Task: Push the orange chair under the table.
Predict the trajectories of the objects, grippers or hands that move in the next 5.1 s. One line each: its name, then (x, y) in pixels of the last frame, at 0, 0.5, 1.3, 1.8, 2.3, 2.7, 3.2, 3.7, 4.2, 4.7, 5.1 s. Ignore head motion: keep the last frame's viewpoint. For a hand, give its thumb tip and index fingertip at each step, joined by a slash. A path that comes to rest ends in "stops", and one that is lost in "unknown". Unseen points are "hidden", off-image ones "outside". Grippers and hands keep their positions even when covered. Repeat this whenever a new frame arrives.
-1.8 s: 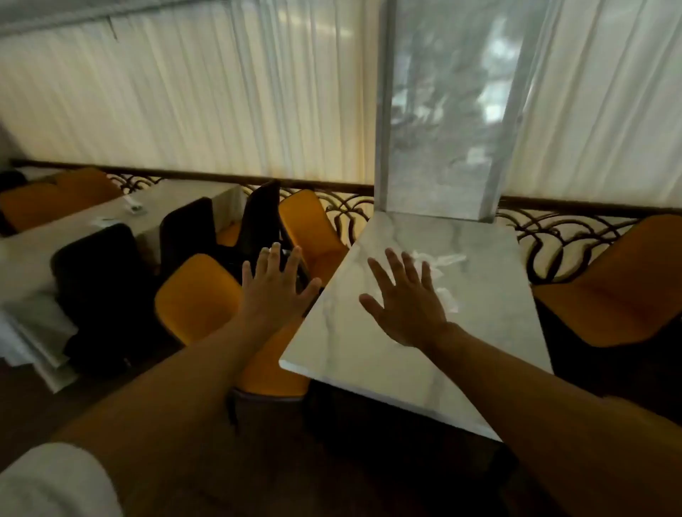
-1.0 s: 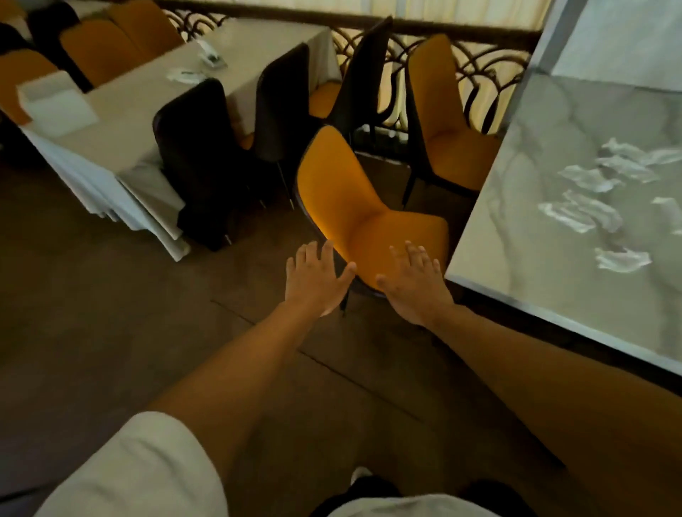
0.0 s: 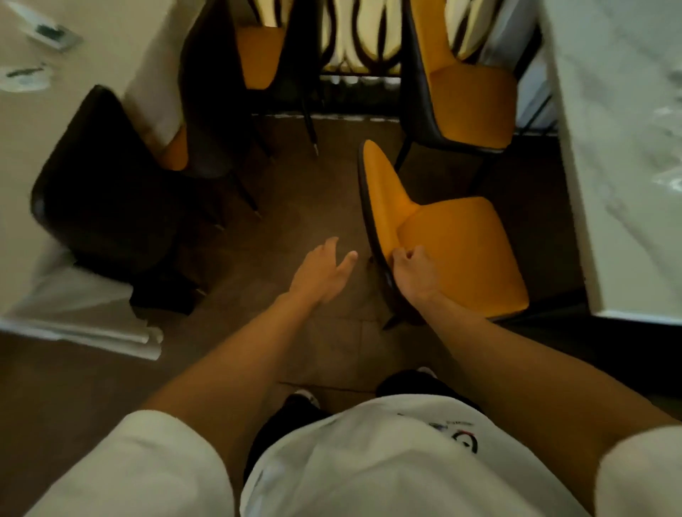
orange chair with black back: (432, 240) (431, 236) (431, 242) (429, 239) (438, 222) (442, 218) (479, 212) (497, 203) (516, 211) (520, 222) (540, 227)
left hand: (355, 252)/(335, 238) (362, 188)/(364, 153) (386, 151)/(378, 156) (359, 162)/(375, 156) (385, 140)/(382, 134) (395, 134)/(393, 129) (446, 118)/(443, 111) (483, 102)/(481, 94) (522, 102)/(519, 98) (547, 113)/(542, 108) (579, 114)/(571, 113)
right hand: (397, 247)/(403, 260) (404, 248)/(402, 260) (406, 263)/(403, 275) (396, 247)/(399, 257) (408, 227)/(411, 235) (413, 217)/(417, 235) (457, 201)/(458, 218) (494, 173)/(490, 191) (531, 173)/(524, 196) (562, 188)/(558, 207) (594, 192)/(596, 203)

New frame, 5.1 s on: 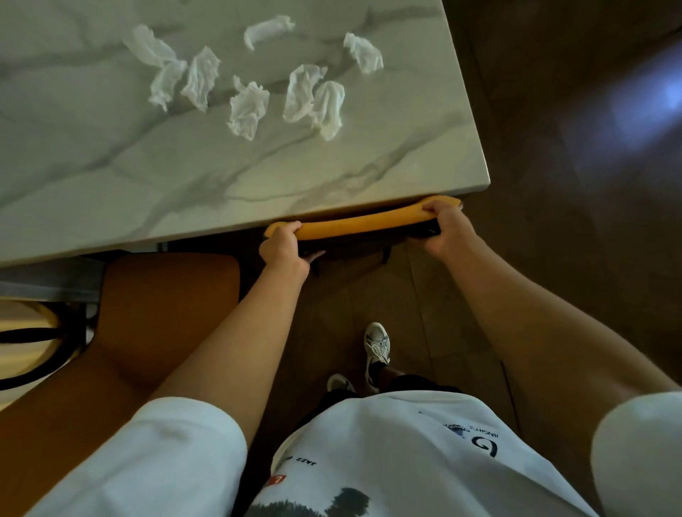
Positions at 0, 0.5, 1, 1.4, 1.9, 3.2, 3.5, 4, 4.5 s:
orange chair with black back: (362, 226) (362, 228) (348, 234) stops
orange chair with black back: (144, 341) (144, 341) (144, 341) (144, 341) (126, 351) (154, 357) (169, 347) (176, 315) (176, 310)
left hand: (305, 227)/(290, 231) (305, 226)/(288, 230) (266, 253)/(280, 259) (175, 426)/(188, 414) outside outside outside outside (5, 410)/(8, 405)
right hand: (419, 212)/(427, 209) (418, 210)/(427, 209) (357, 238)/(376, 244) (222, 386)/(236, 368) outside/(61, 493) (84, 484)/(120, 474) (113, 468)/(155, 453) (108, 420)/(143, 411) (122, 402)/(154, 389)

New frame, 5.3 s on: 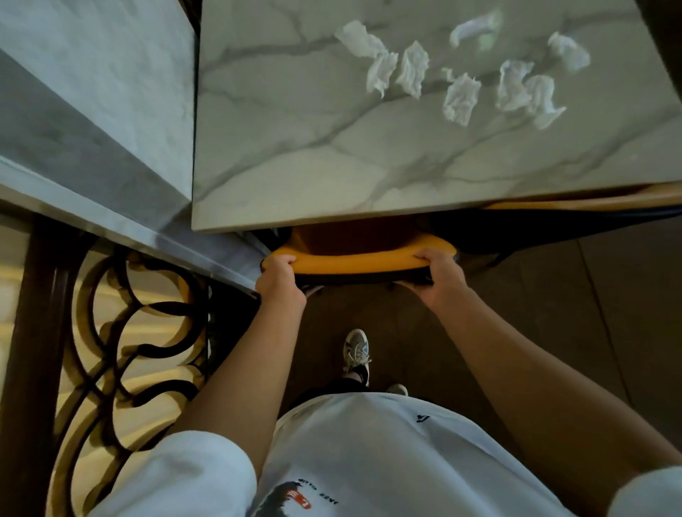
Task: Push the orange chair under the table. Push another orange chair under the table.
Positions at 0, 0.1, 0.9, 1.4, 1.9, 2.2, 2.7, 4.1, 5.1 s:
orange chair with black back: (357, 256) (358, 250) (353, 237) (354, 239) (346, 231) (346, 231) (346, 231) hidden hidden
left hand: (301, 258)/(286, 264) (300, 245)/(286, 251) (296, 226)/(282, 233) (295, 227)/(282, 233) (339, 271)/(344, 277) (476, 264)/(466, 270) outside/(655, 287) outside outside
right hand: (410, 256)/(422, 254) (408, 244)/(419, 242) (404, 223)/(416, 220) (407, 222)/(418, 220) (453, 223)/(443, 242) (548, 292)/(551, 304) outside outside outside

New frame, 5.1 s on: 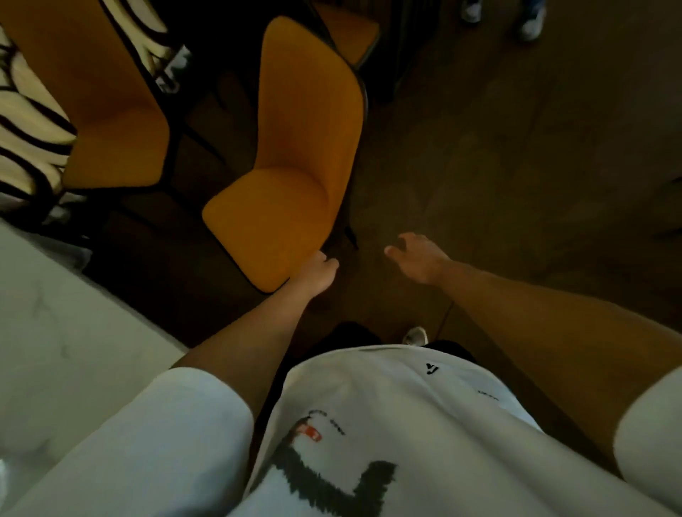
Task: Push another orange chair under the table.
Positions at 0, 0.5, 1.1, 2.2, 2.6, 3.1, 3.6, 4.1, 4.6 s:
orange chair with black back: (293, 171) (288, 167) (285, 202) (284, 200) (272, 200) (240, 218) (204, 232) (172, 243) (147, 264)
right hand: (386, 239)/(401, 228) (338, 63)/(350, 56) (279, 37)/(280, 32) (278, 54)/(274, 69) (266, 67)/(259, 72) (227, 93)/(220, 95) (175, 117)/(172, 123) (114, 138)/(119, 147) (71, 186)/(72, 184)

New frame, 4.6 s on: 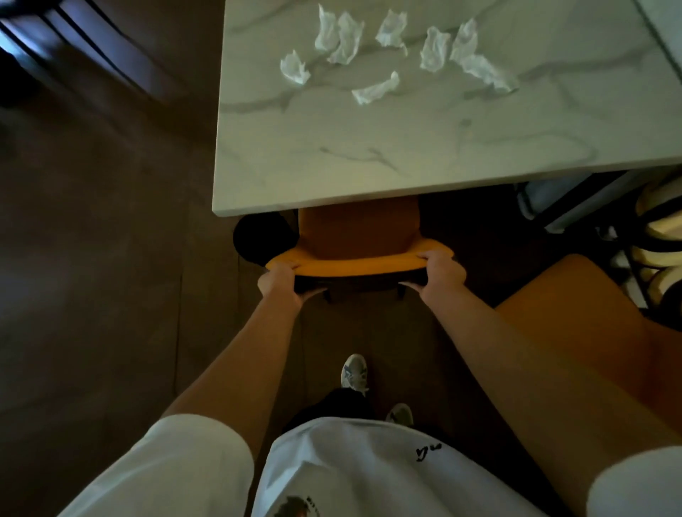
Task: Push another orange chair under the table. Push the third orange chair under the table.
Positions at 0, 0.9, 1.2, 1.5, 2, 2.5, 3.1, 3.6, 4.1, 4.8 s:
orange chair with black back: (359, 247) (346, 232) (347, 225) (346, 222) (345, 217) (346, 217) (341, 213) stops
orange chair with black back: (602, 336) (602, 336) (602, 336) (602, 336) (602, 336) (602, 336) (602, 336) (602, 336) (602, 336) outside
left hand: (304, 265)/(292, 262) (287, 226)/(272, 224) (287, 219)/(274, 217) (289, 217)/(282, 214) (287, 212)/(278, 209) (285, 205)/(277, 208) (371, 244)/(368, 252) (580, 344)/(559, 339) outside outside
right hand: (410, 251)/(425, 254) (393, 204)/(409, 209) (393, 196)/(406, 202) (392, 197)/(401, 201) (392, 194)/(397, 193) (394, 187)/(398, 196) (485, 255)/(474, 266) outside outside outside

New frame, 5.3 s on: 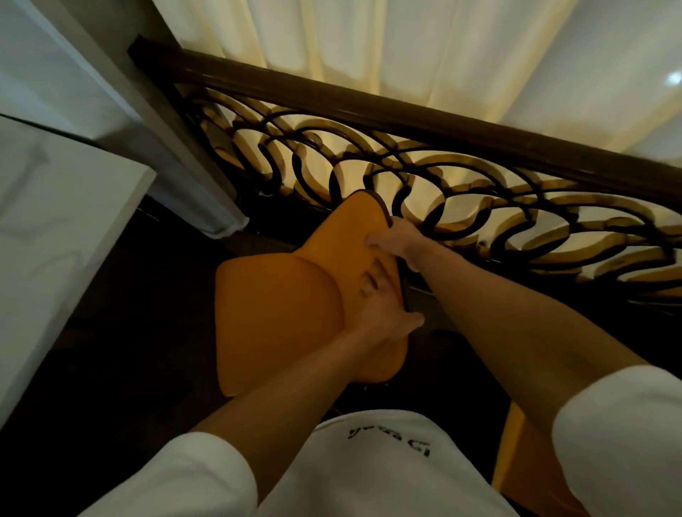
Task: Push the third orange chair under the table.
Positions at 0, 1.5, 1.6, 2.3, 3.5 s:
orange chair with black back: (320, 298) (221, 355) (214, 359) (220, 358) (196, 350)
left hand: (423, 317)/(372, 260) (255, 430)/(242, 362) (246, 440)/(235, 373) (194, 466)/(191, 475) (158, 454)/(154, 469)
right hand: (360, 240)/(381, 226) (246, 351)/(266, 327) (241, 358)/(262, 344) (251, 311)/(275, 299) (218, 323)/(235, 307)

